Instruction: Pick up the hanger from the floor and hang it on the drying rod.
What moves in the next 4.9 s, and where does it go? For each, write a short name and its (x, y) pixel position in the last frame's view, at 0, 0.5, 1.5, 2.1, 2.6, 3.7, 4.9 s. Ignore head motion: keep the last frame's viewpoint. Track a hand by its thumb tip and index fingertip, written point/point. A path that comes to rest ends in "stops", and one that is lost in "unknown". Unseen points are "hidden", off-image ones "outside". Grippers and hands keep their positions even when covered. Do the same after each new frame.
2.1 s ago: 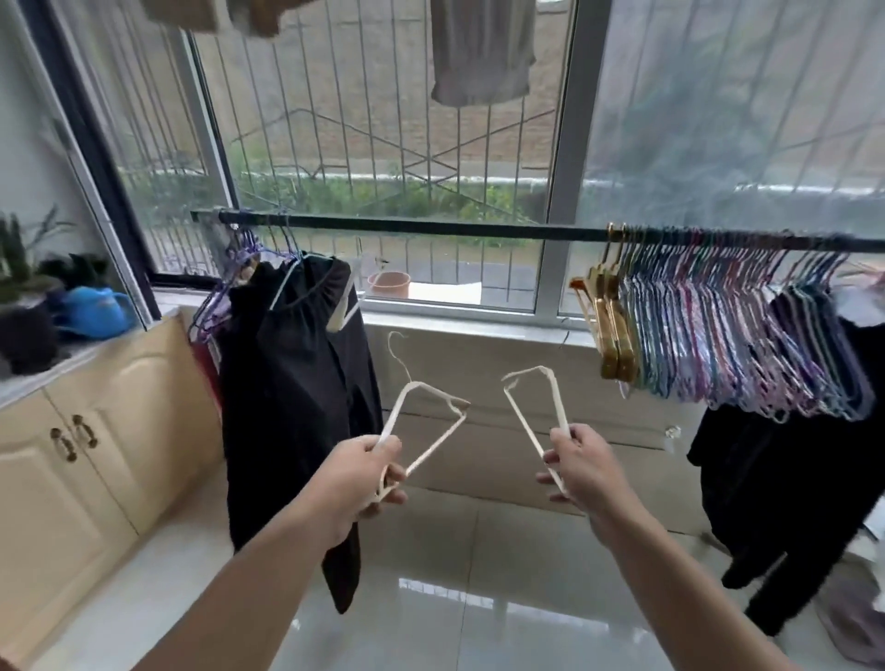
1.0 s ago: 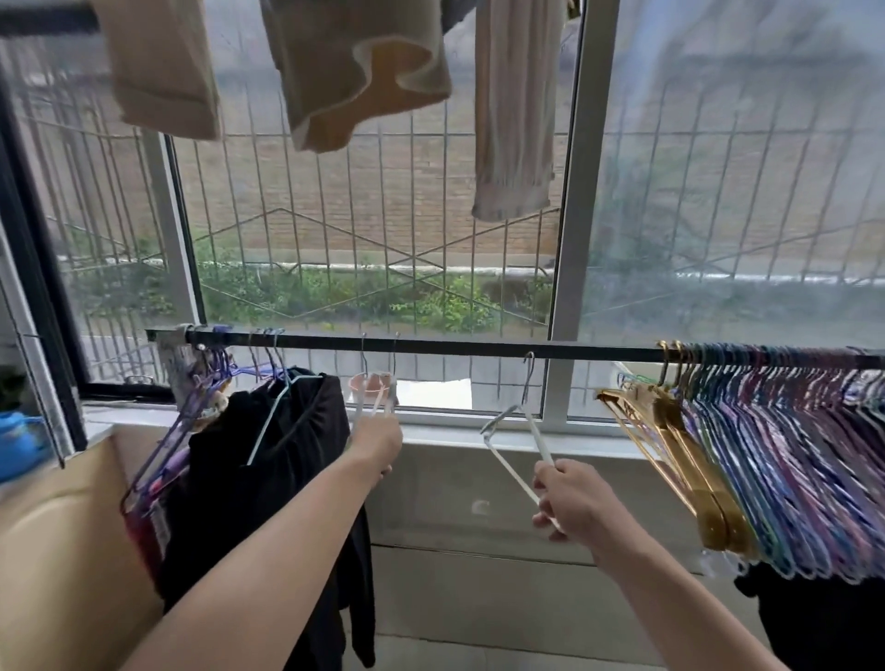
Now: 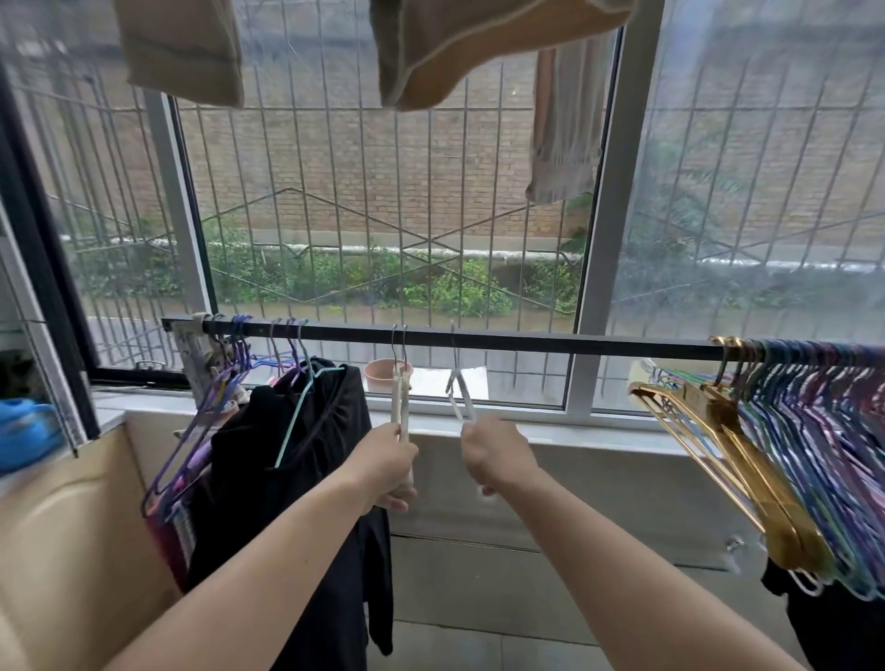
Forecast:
white hanger: (460, 397) (413, 412) hidden hidden hidden hidden hidden
right hand: (476, 432)/(470, 450) (410, 422)/(414, 461) unknown

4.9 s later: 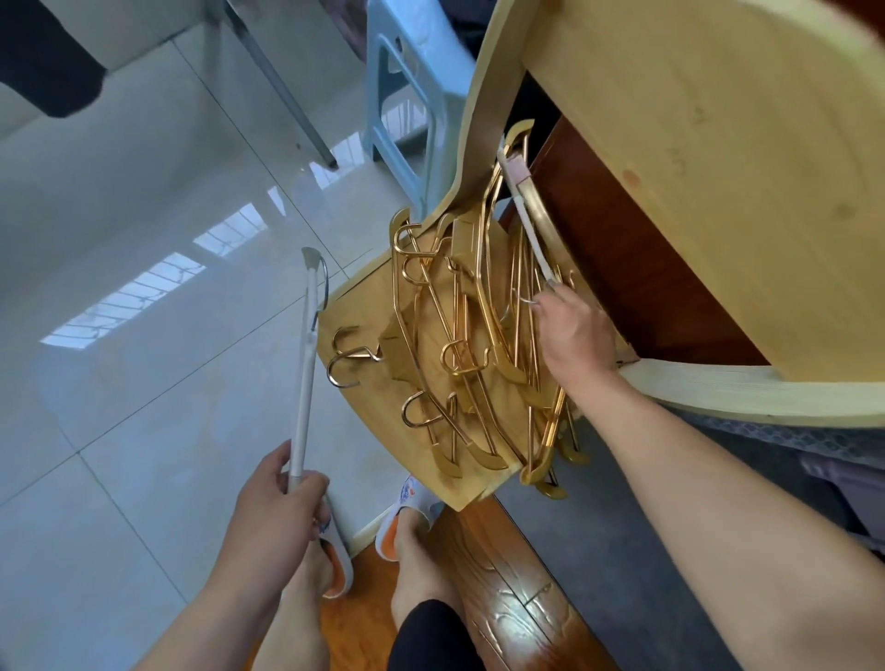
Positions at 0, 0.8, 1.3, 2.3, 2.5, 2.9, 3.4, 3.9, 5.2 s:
white hanger: (307, 374) (286, 389) outside outside outside hidden hidden hidden hidden
white hanger: (542, 263) (498, 395) outside outside outside outside outside outside hidden
left hand: (317, 476)/(311, 450) (324, 507)/(314, 484) outside outside outside unknown
right hand: (541, 306)/(540, 306) (569, 334)/(547, 335) outside outside outside outside unknown

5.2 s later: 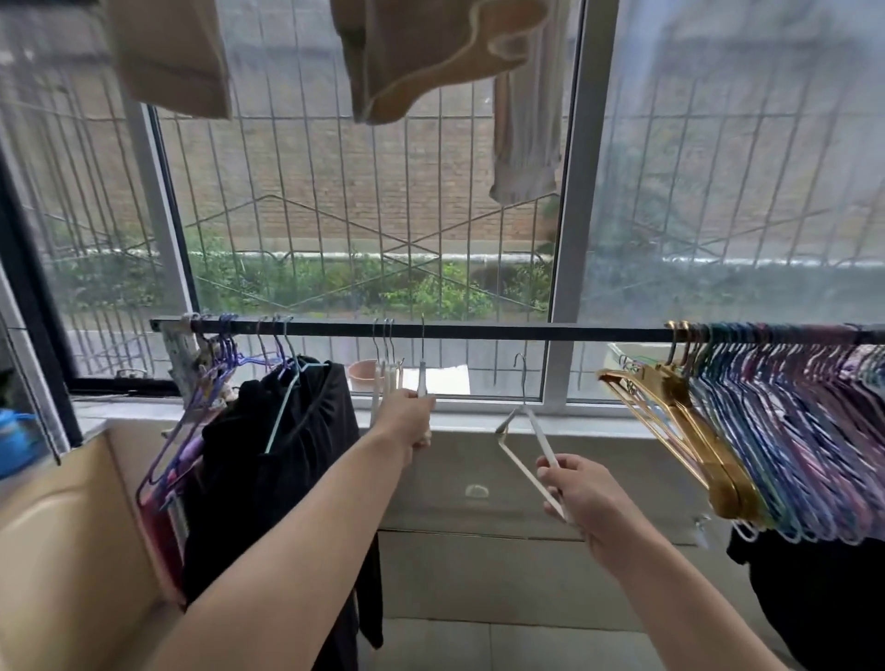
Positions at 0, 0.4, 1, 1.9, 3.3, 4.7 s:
white hanger: (422, 387) (403, 390) (392, 409) (392, 409) hidden hidden
white hanger: (532, 450) (514, 435) (438, 377) (401, 415) hidden hidden
left hand: (429, 397)/(428, 399) (404, 423)/(408, 410) (381, 448)/(376, 428) (397, 471)/(406, 466) unknown
right hand: (537, 473)/(532, 470) (522, 457)/(518, 454) (439, 409)/(434, 407) (408, 431)/(434, 420) unknown

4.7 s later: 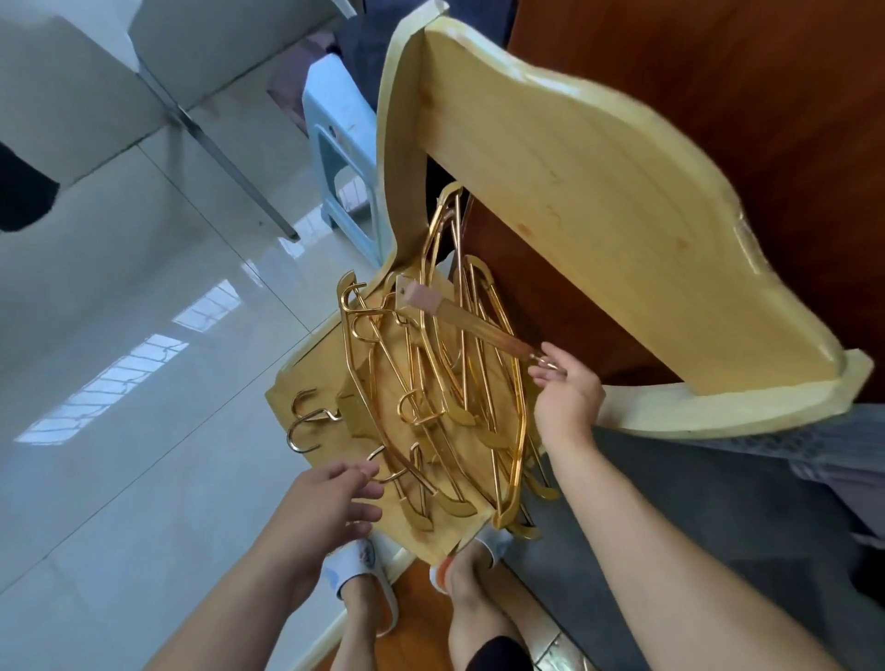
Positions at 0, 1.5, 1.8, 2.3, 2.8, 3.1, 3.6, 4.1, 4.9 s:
gold hanger with pink tips: (473, 325) (88, 515) (95, 521) (71, 517) outside outside hidden hidden hidden
gold hanger: (449, 325) (433, 309) (434, 302) (435, 367) (337, 636) outside hidden hidden hidden
left hand: (360, 471)/(380, 472) (143, 636)/(140, 620) (152, 634)/(152, 610) (151, 620)/(149, 578) outside outside unknown
right hand: (556, 376)/(544, 349) (422, 399)/(471, 349) (442, 403)/(479, 359) (465, 502)/(493, 460) outside outside unknown

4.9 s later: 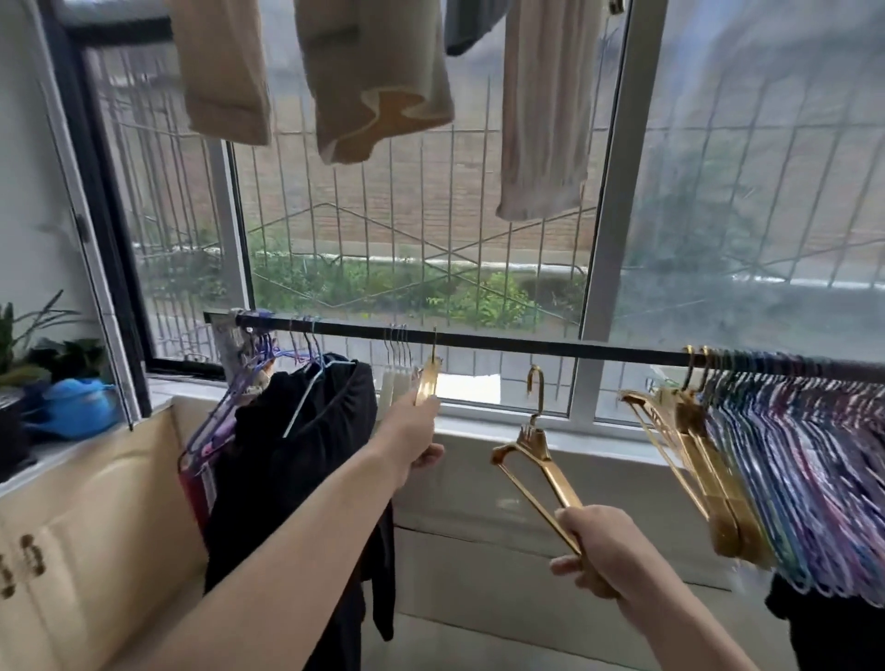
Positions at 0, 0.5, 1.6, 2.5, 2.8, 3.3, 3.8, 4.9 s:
gold hanger with pink tips: (427, 382) (417, 369) (404, 390) (404, 390) (404, 390) (398, 384) (395, 387) hidden
gold hanger: (539, 477) (495, 457) (463, 400) (421, 400) (428, 398) (423, 400) (422, 416) hidden
left hand: (432, 395)/(432, 400) (427, 382)/(425, 377) (390, 418)/(394, 407) (410, 463)/(383, 408) (401, 460)/(400, 409) (368, 449)/(389, 380) (394, 471)/(416, 430) unknown
right hand: (564, 520)/(564, 531) (524, 494)/(524, 507) (487, 447)/(488, 458) (430, 442)/(431, 448) (436, 436)/(440, 444) (429, 436)/(436, 442) (449, 470)/(477, 463) unknown

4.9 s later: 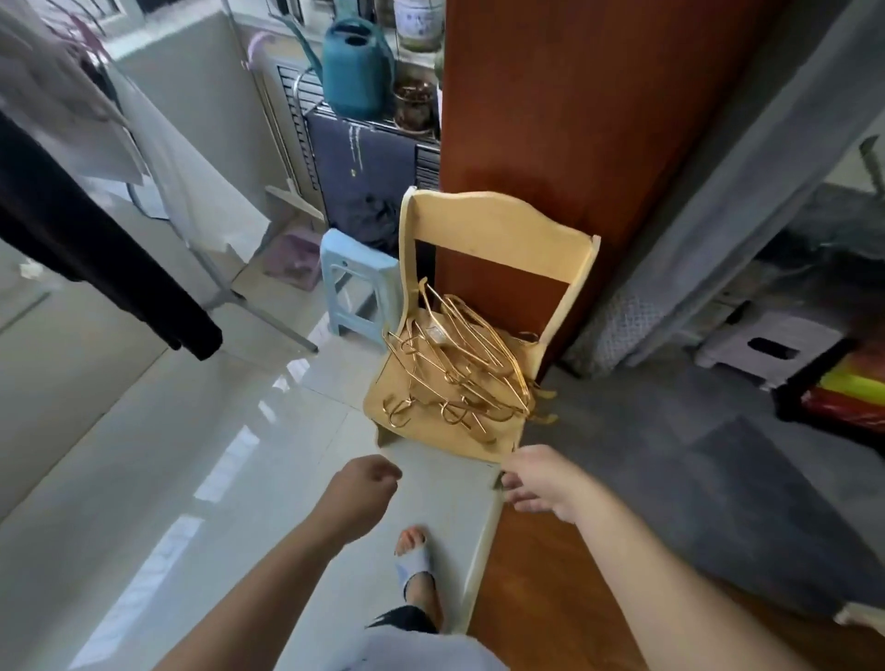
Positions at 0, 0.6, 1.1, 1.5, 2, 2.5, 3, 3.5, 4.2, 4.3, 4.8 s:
gold hanger: (454, 339) (454, 339) (453, 332) (467, 331) (435, 420) (445, 459) (336, 481) (339, 480) (290, 447) (273, 452) outside
gold hanger: (491, 353) (491, 353) (491, 353) (491, 353) (491, 353) (491, 353) (491, 353) (491, 340) (442, 357) (416, 342) (236, 394)
left hand: (387, 479)/(402, 475) (445, 393)/(454, 389) (453, 445)/(460, 438) (439, 436)/(443, 427) (377, 432)/(346, 386) (440, 479)/(438, 467) (402, 492)/(405, 480) (407, 490)/(399, 486) (349, 487)/(346, 479) (333, 493)/(331, 486) outside
right hand: (510, 465)/(504, 472) (549, 390)/(546, 396) (489, 371)/(485, 358) (508, 366)/(503, 361) (522, 382)/(520, 379) (495, 387)/(477, 389) (537, 393)/(540, 391) (529, 386)/(530, 386) (511, 389)/(507, 390) (492, 374)/(487, 378) (317, 416)/(316, 420)

